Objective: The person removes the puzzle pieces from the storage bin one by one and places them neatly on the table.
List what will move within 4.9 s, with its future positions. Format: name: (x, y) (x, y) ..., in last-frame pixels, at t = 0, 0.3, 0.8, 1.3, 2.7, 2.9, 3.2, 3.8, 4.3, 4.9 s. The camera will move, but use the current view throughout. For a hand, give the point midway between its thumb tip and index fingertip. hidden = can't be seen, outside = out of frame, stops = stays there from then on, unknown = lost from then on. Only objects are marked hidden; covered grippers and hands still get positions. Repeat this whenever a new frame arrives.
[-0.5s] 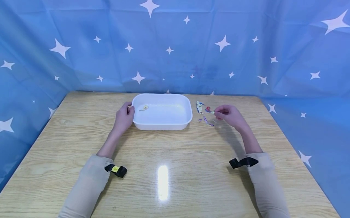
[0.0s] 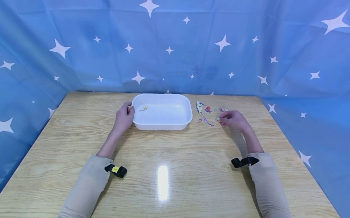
right hand: (225, 119) (227, 119) (227, 118) (220, 112) (173, 104) (168, 104) (159, 104) (149, 107) (149, 110) (150, 113)

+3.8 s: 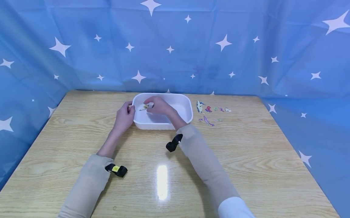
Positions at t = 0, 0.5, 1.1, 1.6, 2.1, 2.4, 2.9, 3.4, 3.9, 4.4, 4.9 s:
yellow and white puzzle piece with a thin tail: (145, 108) (145, 110) (146, 112) (149, 111) (160, 109) (169, 106) (181, 103) (201, 106) (220, 112) (228, 119) hidden
right hand: (149, 106) (150, 110) (150, 113) (154, 111) (165, 109) (174, 107) (188, 103) (208, 106) (228, 113) (236, 119) unknown

